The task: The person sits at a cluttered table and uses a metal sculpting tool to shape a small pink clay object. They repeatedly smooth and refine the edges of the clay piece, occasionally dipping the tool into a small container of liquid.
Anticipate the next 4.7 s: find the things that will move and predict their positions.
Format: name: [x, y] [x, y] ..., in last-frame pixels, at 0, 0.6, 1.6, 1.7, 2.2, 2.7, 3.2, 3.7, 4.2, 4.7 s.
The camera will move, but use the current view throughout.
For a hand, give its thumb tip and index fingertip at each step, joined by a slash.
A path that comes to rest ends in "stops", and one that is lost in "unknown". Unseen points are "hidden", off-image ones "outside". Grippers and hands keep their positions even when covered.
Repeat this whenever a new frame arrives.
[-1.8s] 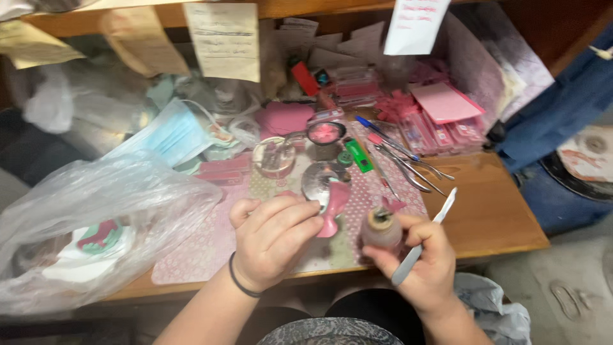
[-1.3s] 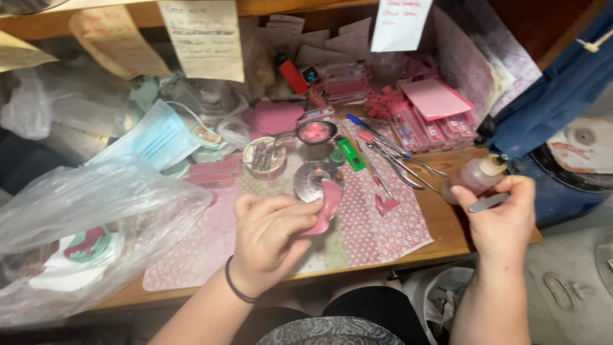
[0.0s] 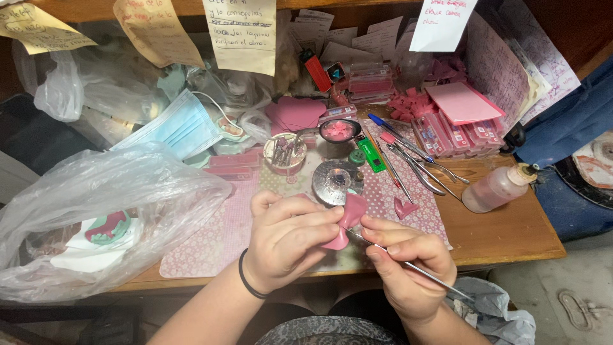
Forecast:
pink wax piece on green dental cast: [345, 220] [344, 220] [371, 229] [369, 229] [368, 237] [350, 215] [348, 220] [353, 218] [339, 238] [305, 262]
metal sculpting tool: [412, 265] [412, 262] [407, 242] [409, 240] [423, 239] [504, 211] [414, 243] [421, 247] [481, 254] [531, 220]
plastic torch bottle with pink liquid: [496, 189] [496, 189] [496, 189] [496, 189] [496, 189] [490, 182] [383, 219] [388, 222] [449, 222] [515, 190]
left hand: [337, 242]/[336, 231] [328, 255]/[333, 230] [354, 248]/[364, 244] [363, 246]/[363, 246] [365, 237]/[374, 200] [347, 219]/[356, 199] [342, 222]/[346, 164] [345, 220]/[345, 159] [318, 236]/[324, 200] [302, 269]/[311, 233]
right hand: [373, 255]/[391, 253] [377, 254]/[395, 253] [370, 228]/[393, 221] [367, 225]/[397, 222] [373, 225]/[405, 227] [470, 192]/[512, 199] [369, 232]/[411, 240] [378, 235]/[418, 246] [432, 240]/[474, 244] [498, 197]/[541, 207]

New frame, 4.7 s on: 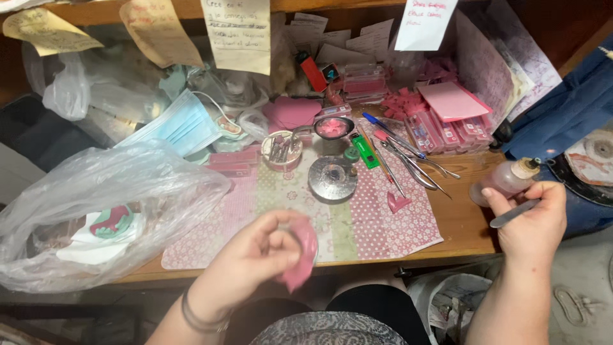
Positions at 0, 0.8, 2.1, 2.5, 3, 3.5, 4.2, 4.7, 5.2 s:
pink wax piece on green dental cast: [300, 251] [318, 222] [322, 236] [324, 235] [320, 232] [318, 230] [317, 226] [326, 237] [323, 254]
metal sculpting tool: [519, 211] [387, 227] [373, 239] [372, 247] [371, 251] [375, 258] [416, 234] [367, 237] [410, 220]
left hand: [297, 258]/[306, 224] [317, 212]/[328, 204] [325, 224]/[338, 215] [324, 225]/[335, 209] [317, 219]/[325, 204] [313, 218]/[318, 201] [315, 215]/[322, 200] [326, 224]/[330, 206] [330, 249]/[338, 235]
right hand: [488, 190]/[528, 198] [353, 216]/[354, 206] [345, 234]/[363, 238] [346, 238]/[359, 240] [346, 237]/[358, 239] [348, 242]/[361, 244] [396, 213]/[390, 199] [338, 221]/[363, 229] [405, 203]/[416, 204]

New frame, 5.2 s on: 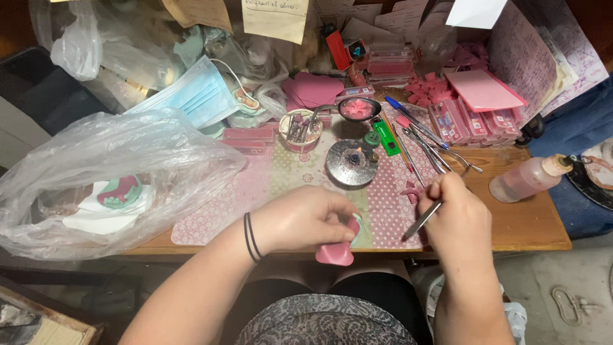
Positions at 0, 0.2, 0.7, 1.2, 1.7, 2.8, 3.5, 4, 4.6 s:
pink wax piece on green dental cast: [340, 241] [342, 238] [340, 198] [336, 191] [319, 181] [325, 175] [312, 173] [319, 177] [324, 182]
metal sculpting tool: [429, 213] [432, 238] [405, 238] [509, 240] [502, 220] [472, 222] [477, 232] [368, 221] [370, 218]
plastic torch bottle with pink liquid: [527, 179] [527, 179] [527, 179] [527, 179] [494, 186] [445, 195] [508, 180] stops
left hand: [349, 237]/[356, 223] [348, 232]/[348, 211] [371, 219]/[334, 142] [347, 199]/[335, 149] [328, 189]/[314, 138] [338, 184]/[326, 150] [338, 185]/[316, 155] [328, 182]/[317, 166] [312, 188]/[316, 168]
right hand: [425, 195]/[437, 197] [405, 203]/[428, 224] [373, 215]/[401, 222] [510, 199]/[533, 226] [463, 197]/[513, 207] [425, 206]/[469, 211] [485, 226]/[455, 191] [342, 197]/[351, 199] [339, 196]/[349, 199]

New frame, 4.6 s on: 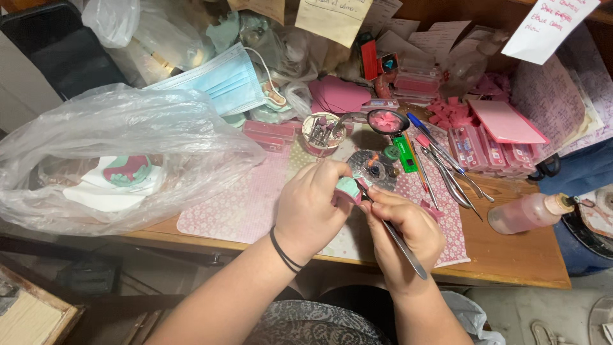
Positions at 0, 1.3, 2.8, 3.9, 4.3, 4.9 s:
pink wax piece on green dental cast: [349, 190] [344, 183] [356, 201] [354, 227] [374, 240] [392, 237]
metal sculpting tool: [394, 234] [395, 245] [397, 236] [418, 286] [439, 294] [440, 298]
left hand: [334, 194]/[344, 175] [358, 193]/[339, 169] [359, 210]/[358, 183] [364, 206]/[367, 197] [375, 225]/[378, 210] [380, 229]/[366, 204]
right hand: [364, 207]/[374, 211] [370, 213]/[377, 223] [379, 197]/[397, 216] [380, 261]/[419, 270] [405, 264]/[435, 282] [413, 262]/[442, 285]

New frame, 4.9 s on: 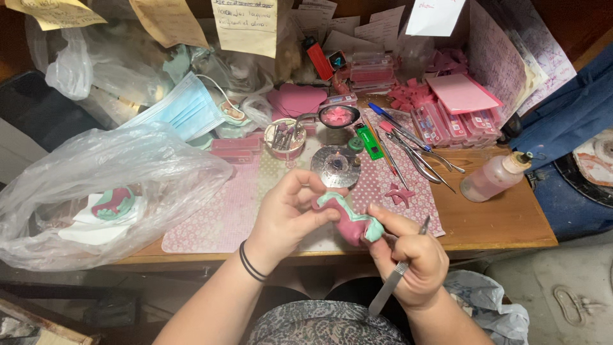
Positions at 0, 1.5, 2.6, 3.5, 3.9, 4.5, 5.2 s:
pink wax piece on green dental cast: [349, 219] [363, 218] [330, 195] [328, 185] [330, 193] [324, 190] [322, 191]
metal sculpting tool: [399, 269] [414, 212] [504, 199] [388, 247] [422, 248] [397, 249] [365, 250]
plastic torch bottle with pink liquid: [493, 177] [493, 177] [494, 177] [362, 222] [397, 220] [496, 178] [496, 178]
left hand: [338, 214]/[320, 193] [350, 219]/[342, 217] [330, 201]/[329, 170] [293, 165]/[321, 162] [325, 195]/[325, 169] [326, 189]/[321, 171] [320, 189]/[315, 171]
right hand: [372, 240]/[400, 257] [364, 198]/[388, 197] [475, 181]/[523, 188] [346, 238]/[387, 235] [382, 235]/[422, 237] [530, 198]/[552, 210] [335, 226]/[349, 231]

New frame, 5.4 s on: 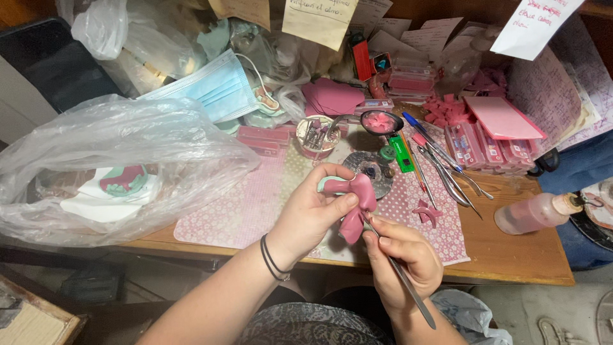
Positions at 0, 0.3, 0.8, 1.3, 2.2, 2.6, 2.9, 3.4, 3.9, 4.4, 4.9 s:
pink wax piece on green dental cast: [355, 201] [356, 203] [356, 205] [361, 212] [361, 223] [361, 224] [361, 224] [363, 210] [393, 222] [374, 236] [324, 194]
metal sculpting tool: [398, 270] [396, 268] [400, 268] [419, 259] [422, 261] [425, 268] [427, 270] [440, 286] [436, 260] [514, 287] [535, 247]
left hand: [355, 200]/[349, 178] [355, 201]/[350, 180] [353, 202]/[347, 184] [361, 208]/[353, 192] [361, 219]/[357, 200] [361, 220]/[358, 203] [363, 220]/[358, 203] [359, 206]/[363, 178] [393, 261]/[384, 206] [376, 234]/[374, 197] [326, 195]/[320, 163]
right hand: [367, 238]/[382, 246] [365, 235]/[381, 247] [366, 233]/[381, 246] [381, 238]/[399, 243] [387, 249]/[404, 252] [389, 255]/[407, 258] [391, 256]/[409, 262] [424, 251]/[411, 239] [407, 227]/[442, 231] [534, 231]/[550, 263] [507, 219]/[555, 239]

